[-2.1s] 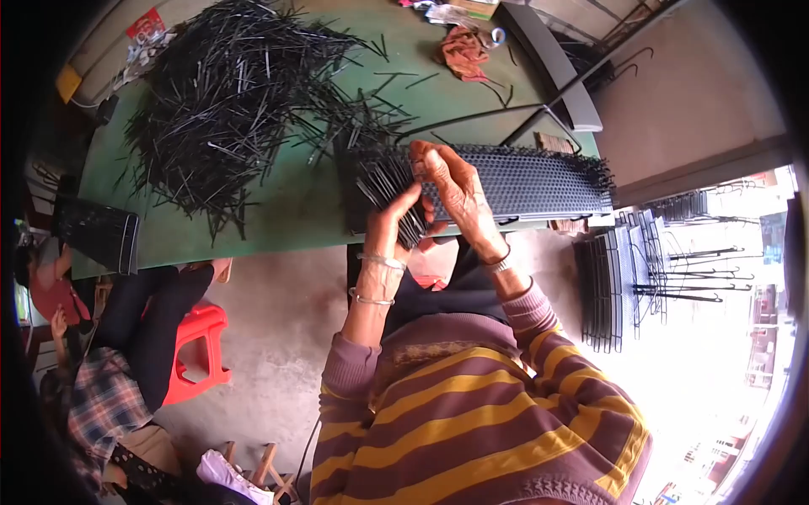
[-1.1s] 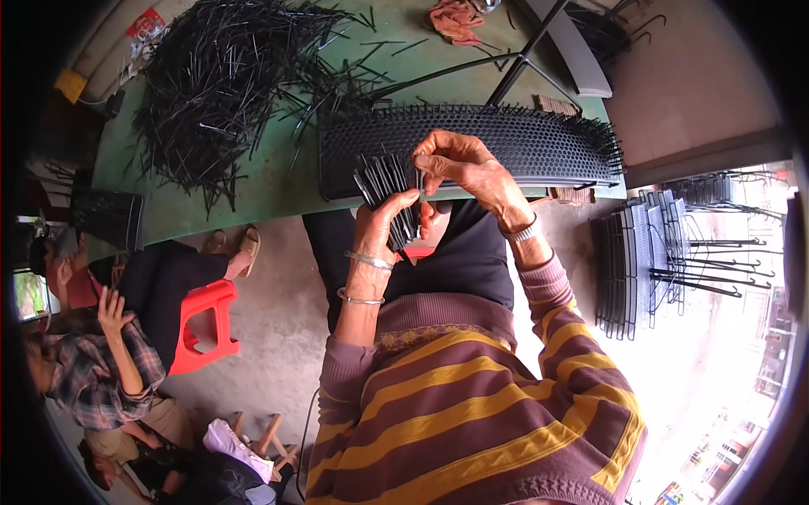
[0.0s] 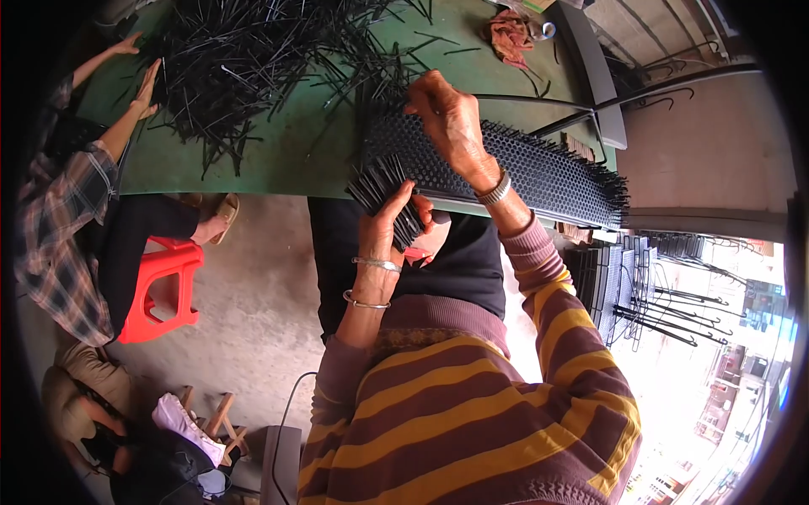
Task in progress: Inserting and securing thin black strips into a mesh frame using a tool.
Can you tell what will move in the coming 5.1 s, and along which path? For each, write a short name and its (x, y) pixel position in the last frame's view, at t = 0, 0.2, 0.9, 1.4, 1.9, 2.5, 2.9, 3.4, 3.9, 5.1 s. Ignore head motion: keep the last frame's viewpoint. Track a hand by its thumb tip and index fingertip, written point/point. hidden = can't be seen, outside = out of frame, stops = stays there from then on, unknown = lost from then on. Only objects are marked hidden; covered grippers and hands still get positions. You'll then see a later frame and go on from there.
thin black strip: hidden hidden hidden hidden (427, 160) (420, 102) (411, 102) hidden hidden hidden
left hand: (405, 180)/(420, 195) (408, 182)/(420, 198) (407, 181)/(412, 185) (412, 177)/(415, 175) (404, 171)/(408, 170) (412, 173)/(422, 177) (408, 174)/(417, 182) (410, 178)/(414, 187) (416, 176)/(421, 184) (414, 177)/(418, 181)
right hand: (414, 93)/(415, 91) (402, 95)/(403, 88) (404, 97)/(404, 89) (411, 161)/(406, 155) (441, 130)/(438, 129) (434, 91)/(437, 91) (424, 97)/(421, 92) (415, 99)/(412, 91) (426, 126)/(420, 114) (458, 98)/(458, 94)

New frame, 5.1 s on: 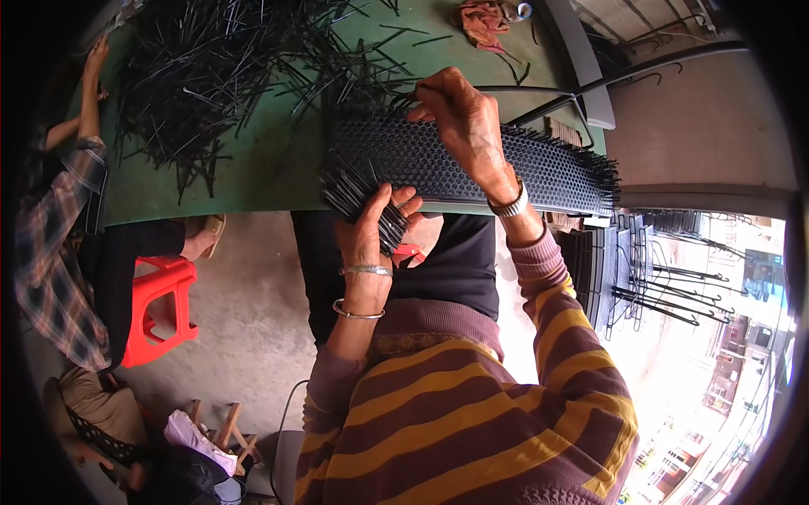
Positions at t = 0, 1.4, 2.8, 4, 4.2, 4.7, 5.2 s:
bundle of thin black strips: (360, 202) (372, 203) (367, 199) (378, 201) (377, 202) (427, 179) (427, 187)
left hand: (385, 183)/(391, 186) (402, 187)/(410, 208) (392, 178)/(396, 176) (403, 184)/(413, 198) (398, 188)/(411, 196) (430, 205)/(437, 205) (439, 195)/(452, 201)
right hand: (424, 95)/(424, 90) (398, 94)/(398, 92) (446, 109)/(443, 107) (410, 105)/(406, 98) (413, 110)/(405, 99) (310, 199)/(299, 183) (273, 247)/(286, 217)

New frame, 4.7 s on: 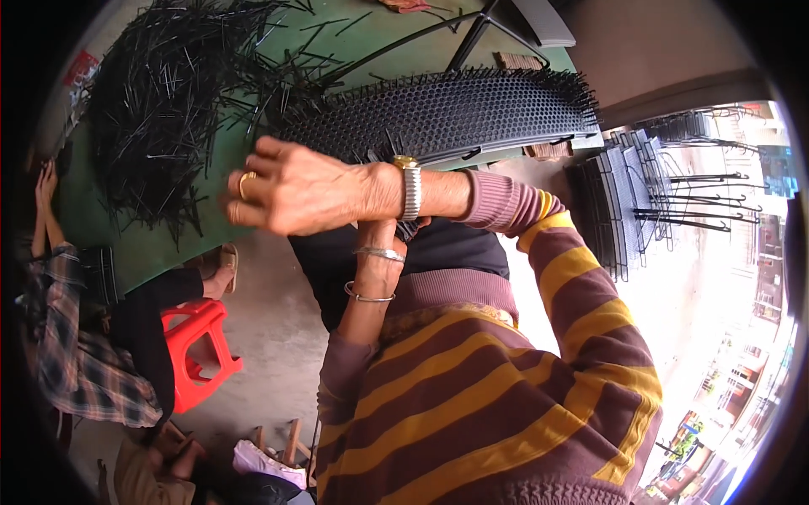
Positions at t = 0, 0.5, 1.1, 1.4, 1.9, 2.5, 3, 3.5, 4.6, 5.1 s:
bundle of thin black strips: (386, 154) (375, 163) (363, 175) (360, 180) (351, 178) (350, 183) (347, 184) (350, 185) (359, 186) (347, 185)
left hand: (394, 178)/(407, 176) (388, 166)/(408, 167) (407, 193)/(405, 170) (405, 195)/(401, 174) (402, 192)/(396, 176) (403, 180)/(395, 169) (407, 165)/(400, 163) (412, 157)/(407, 155) (377, 167)/(385, 163) (372, 163)/(376, 164)
right hand: (260, 214)/(243, 204) (237, 266)/(240, 237) (400, 170)/(395, 189) (395, 193)/(387, 200) (388, 186)/(382, 199) (386, 181)/(386, 203) (384, 201)/(373, 207) (392, 190)/(386, 202) (380, 125)/(373, 115) (367, 154)/(369, 149)

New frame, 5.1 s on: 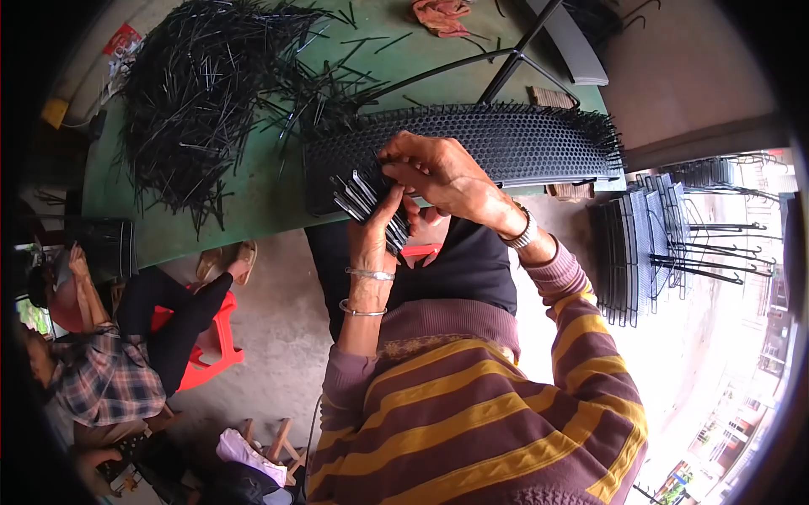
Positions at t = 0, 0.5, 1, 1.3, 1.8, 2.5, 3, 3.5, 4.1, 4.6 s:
bundle of thin black strips: (369, 202) (413, 199) (399, 212) (400, 212) (382, 205) (376, 206) (382, 211) (380, 208) (375, 203) (374, 203)
thin black strip: hidden hidden hidden hidden hidden (408, 188) (379, 109) (382, 109) hidden hidden
left hand: (395, 184)/(400, 185) (433, 216)/(437, 216) (449, 230)/(448, 224) (448, 229)/(445, 228) (403, 197)/(417, 200) (398, 189)/(409, 187) (402, 191)/(415, 199) (398, 187)/(414, 202) stops
right hand: (391, 175)/(394, 170) (299, 275)/(295, 259) (312, 287)/(310, 279) (318, 289)/(314, 281) (318, 263)/(310, 254) (413, 168)/(412, 167) (396, 98)/(397, 94) (397, 99)/(394, 94) (384, 108)/(381, 102) (387, 110)/(379, 103)

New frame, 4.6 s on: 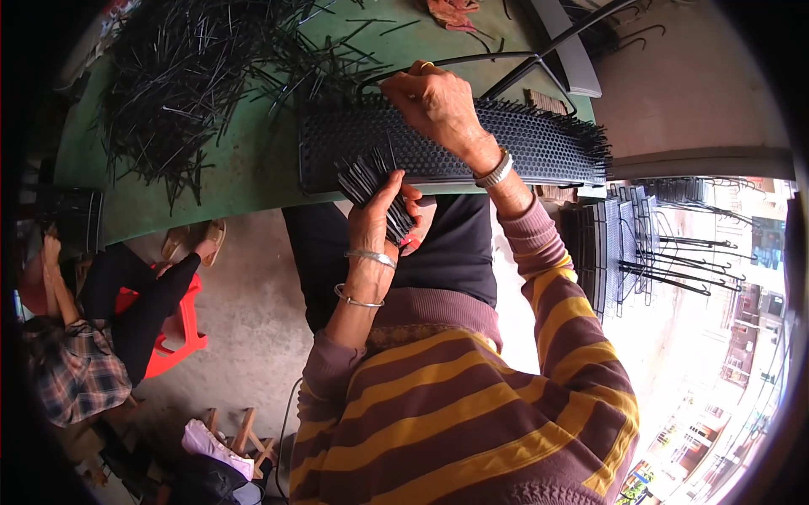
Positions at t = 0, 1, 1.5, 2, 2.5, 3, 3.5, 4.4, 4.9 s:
thin black strip: hidden (418, 168) (432, 175) (420, 90) (407, 92) hidden hidden hidden hidden
left hand: (396, 170)/(406, 190) (409, 168)/(419, 187) (414, 174)/(415, 186) (412, 175)/(419, 184) (406, 170)/(413, 188) (408, 168)/(413, 193) (412, 170)/(418, 179) (412, 163)/(422, 183) (415, 169)/(421, 172)
right hand: (395, 94)/(387, 85) (411, 132)/(411, 128) (417, 128)/(413, 126) (439, 72)/(438, 69) (424, 76)/(422, 72) (409, 85)/(410, 80) (420, 138)/(413, 134) (418, 89)/(418, 85) (412, 150)/(411, 147)

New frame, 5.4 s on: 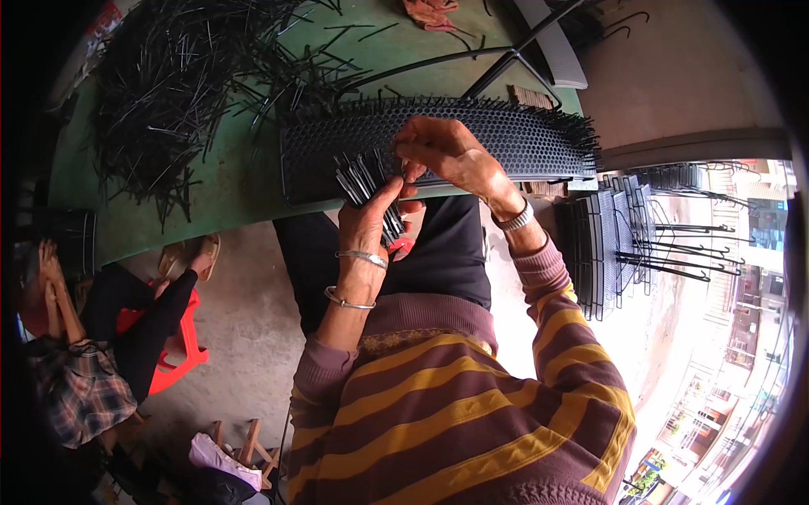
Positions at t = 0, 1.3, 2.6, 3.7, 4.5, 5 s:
bundle of thin black strips: (367, 188) (382, 202) (383, 198) (378, 203) (371, 203) (368, 202)
thin black strip: (403, 169) (393, 94) hidden hidden hidden hidden
left hand: (396, 173)/(397, 174) (400, 185)/(408, 187) (405, 185)/(412, 196) (401, 184)/(411, 191) (392, 184)/(397, 185) (391, 178)/(395, 179)
right hand: (402, 149)/(399, 149) (406, 89)/(403, 87) (388, 90)/(386, 80) (452, 107)/(454, 103) (422, 97)/(426, 96) (396, 144)/(402, 141)

